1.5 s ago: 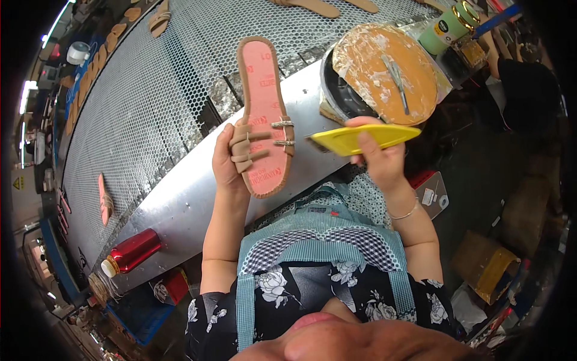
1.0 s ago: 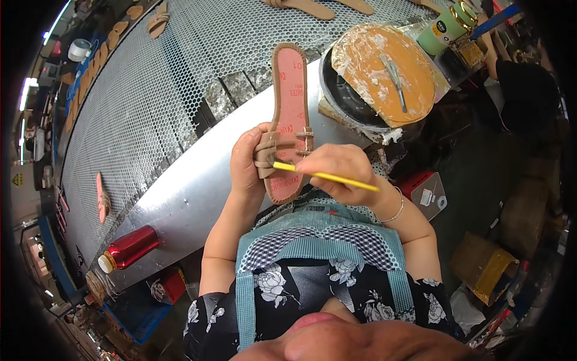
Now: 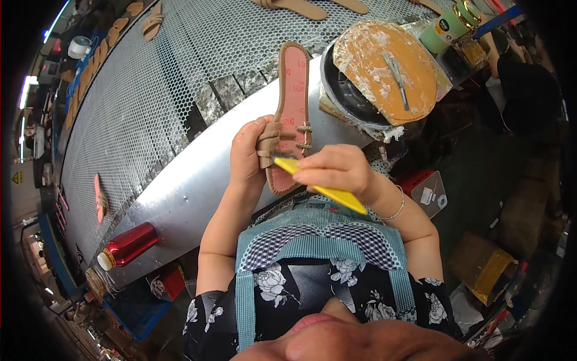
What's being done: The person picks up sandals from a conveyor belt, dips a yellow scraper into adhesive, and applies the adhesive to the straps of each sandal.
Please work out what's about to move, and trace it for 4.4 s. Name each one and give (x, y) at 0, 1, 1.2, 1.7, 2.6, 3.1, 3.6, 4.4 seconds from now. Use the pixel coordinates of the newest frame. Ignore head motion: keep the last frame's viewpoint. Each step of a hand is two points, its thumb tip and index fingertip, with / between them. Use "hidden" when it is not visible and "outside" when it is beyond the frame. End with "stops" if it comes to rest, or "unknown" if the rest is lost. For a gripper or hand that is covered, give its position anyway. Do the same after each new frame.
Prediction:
yellow scraper brush: (320, 185) (327, 163) (329, 169) (294, 154) (283, 166) (285, 158) (286, 156) hidden
tan sandal with pink sole: (289, 119) (292, 119) (283, 112) (134, 98) (106, 185) stops
left hand: (257, 119)/(274, 118) (264, 121)/(282, 117) (254, 117)/(273, 115) (128, 104)/(138, 93) (107, 179)/(111, 177) (192, 87)/(179, 76) (220, 86)/(199, 79) (222, 87)/(203, 81)
right hand: (310, 188)/(300, 178) (317, 169)/(311, 156) (314, 174)/(308, 163) (297, 148)/(284, 141) (284, 161)/(271, 158) (289, 153)/(276, 149) (291, 150)/(275, 145) unknown

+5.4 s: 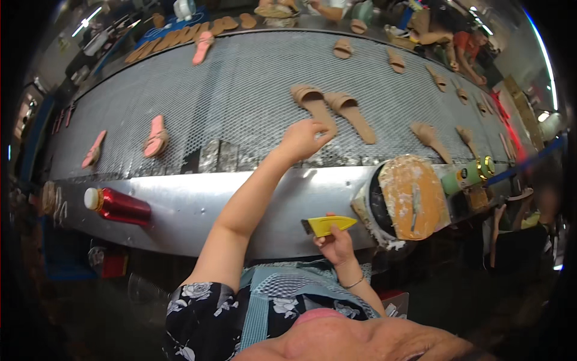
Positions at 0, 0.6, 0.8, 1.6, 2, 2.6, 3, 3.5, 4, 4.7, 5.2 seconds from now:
yellow scraper brush: (329, 225) (321, 225) (323, 223) (328, 225) (328, 226) (328, 227) (340, 232) (388, 217) (388, 230) (367, 235) (369, 235)
tan sandal with pink sole: (314, 107) (314, 107) (314, 107) (278, 112) (279, 199) (283, 180) (309, 168) (347, 204) (342, 214) (354, 224) (353, 223)
left hand: (321, 137)/(319, 123) (278, 132)/(264, 119) (276, 132)/(262, 118) (273, 109)/(261, 102) (271, 195)/(265, 178) (277, 165)/(269, 152) (254, 141)/(284, 138) (282, 172)/(310, 175) (302, 183)/(333, 194) (320, 193)/(342, 201) (318, 191)/(341, 201)
right hand: (331, 223)/(325, 213) (327, 224)/(319, 215) (329, 223)/(321, 213) (328, 227)/(324, 214) (330, 227)/(325, 216) (331, 227)/(325, 217) (339, 234)/(337, 222) (386, 216)/(386, 208) (385, 226)/(382, 220) (358, 232)/(361, 222) (358, 231)/(362, 222)

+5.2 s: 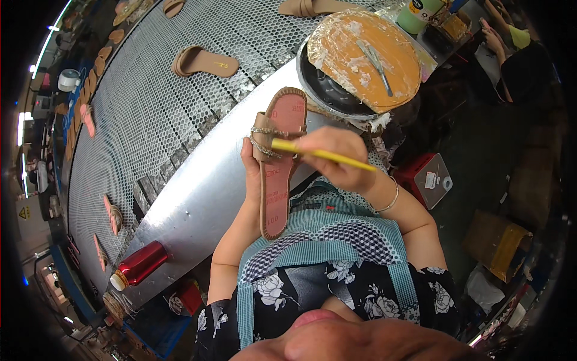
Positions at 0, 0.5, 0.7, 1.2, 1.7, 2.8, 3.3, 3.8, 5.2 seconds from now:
yellow scraper brush: (323, 154) (332, 127) (325, 153) (366, 86) (371, 91) (316, 168) (312, 193) (330, 147) (344, 138)
tan sandal with pink sole: (279, 162) (281, 162) (281, 157) (191, 122) (223, 130) (279, 135) (275, 135) (284, 138) (95, 167)
left hand: (238, 136)/(280, 122) (246, 135)/(286, 123) (243, 132)/(282, 120) (200, 150)/(218, 130) (193, 141)/(216, 133) (246, 139)/(262, 134) (248, 135)/(264, 131) (255, 137)/(272, 136) (126, 163)/(138, 152)
right hand: (305, 157)/(300, 145) (317, 128)/(313, 116) (308, 151)/(304, 140) (354, 92)/(347, 84) (358, 96)/(352, 93) (301, 170)/(296, 159) (298, 191)/(290, 183) (317, 146)/(309, 134) (331, 143)/(326, 133)

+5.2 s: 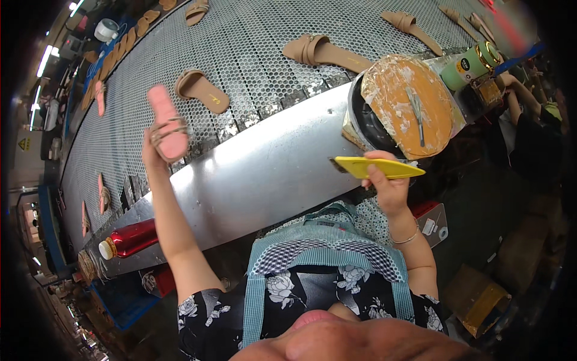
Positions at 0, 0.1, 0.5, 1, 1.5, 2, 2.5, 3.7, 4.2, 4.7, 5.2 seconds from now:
yellow scraper brush: (377, 168) (386, 158) (403, 138) (408, 135) (388, 165) (375, 154) (368, 163) (371, 153) (403, 142) (398, 118) (377, 157)
tan sandal with pink sole: (168, 125) (135, 158) (146, 165) stops
tan sandal with pink sole: (202, 91) (202, 91) (202, 91) (176, 95) (297, 150) (320, 173) (319, 174) (322, 173) (267, 119) (265, 112) (316, 137)
left hand: (143, 136)/(157, 129) (134, 144)/(145, 137) (124, 122)/(130, 123) (164, 86)/(147, 91) (249, 121)/(296, 110) (286, 138)/(327, 138) (288, 139)/(326, 137) (290, 141)/(323, 138) (265, 140)/(279, 128) (210, 130)/(226, 123) (273, 134)/(299, 136)
right hand: (365, 170)/(362, 160) (380, 156)/(377, 146) (395, 140)/(391, 130) (401, 138)/(396, 130) (378, 164)/(374, 150) (366, 151)/(363, 135) (353, 158)/(357, 145) (362, 148)/(359, 136) (390, 142)/(387, 131) (392, 121)/(385, 118) (372, 154)/(366, 143)

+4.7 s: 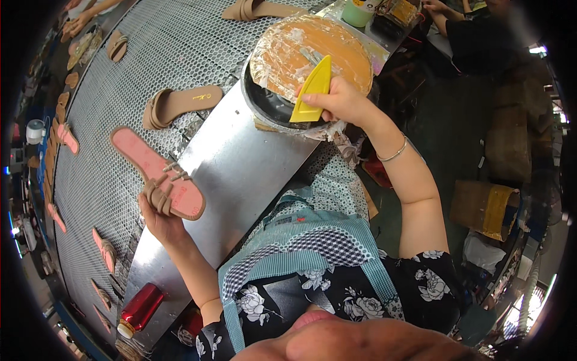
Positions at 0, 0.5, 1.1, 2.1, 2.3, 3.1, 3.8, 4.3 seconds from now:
yellow scraper brush: (312, 91) (294, 153) (280, 176) (281, 174) (286, 152) (268, 209) (333, 99) (317, 91)
tan sandal with pink sole: (159, 173) (208, 180) (215, 190) (213, 197) (214, 206) (203, 186) (104, 241) (104, 241)
tan sandal with pink sole: (182, 105) (182, 105) (182, 105) (182, 105) (182, 105) (182, 105) (182, 105) (150, 150)
left hand: (141, 195)/(150, 183) (192, 172)/(218, 160) (210, 169)/(232, 158) (212, 168)/(229, 159) (218, 167)/(235, 159) (203, 162)/(218, 154) (99, 228)/(101, 223) (146, 154)/(131, 156)
right hand: (305, 99)/(299, 97) (286, 153)/(276, 142) (268, 191)/(258, 181) (269, 181)/(261, 173) (274, 160)/(265, 151) (263, 209)/(251, 207) (319, 105)/(318, 91) (308, 101)/(304, 96)

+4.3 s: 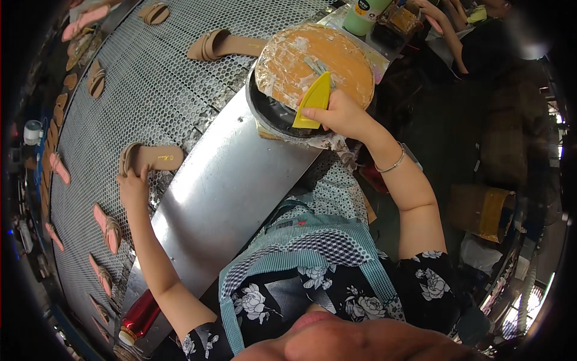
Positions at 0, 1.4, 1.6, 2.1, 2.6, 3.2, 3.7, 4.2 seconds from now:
yellow scraper brush: (313, 102) (274, 193) (281, 151) (272, 197) (286, 145) (273, 206) (263, 214) (308, 110)
tan sandal with pink sole: (151, 159) (235, 197) (236, 196) (235, 195) (243, 197) (235, 197) (233, 194) (212, 185)
left hand: (145, 166)/(130, 168) (201, 168)/(232, 141) (201, 167)/(235, 142) (198, 165)/(233, 139) (207, 166)/(239, 141) (202, 165)/(233, 139) (198, 166)/(232, 142) (179, 171)/(214, 149)
right hand: (304, 111)/(300, 107) (258, 192)/(252, 184) (264, 160)/(262, 147) (262, 196)/(254, 190) (271, 147)/(267, 135) (262, 199)/(252, 196) (259, 208)/(247, 205) (292, 112)/(288, 103)

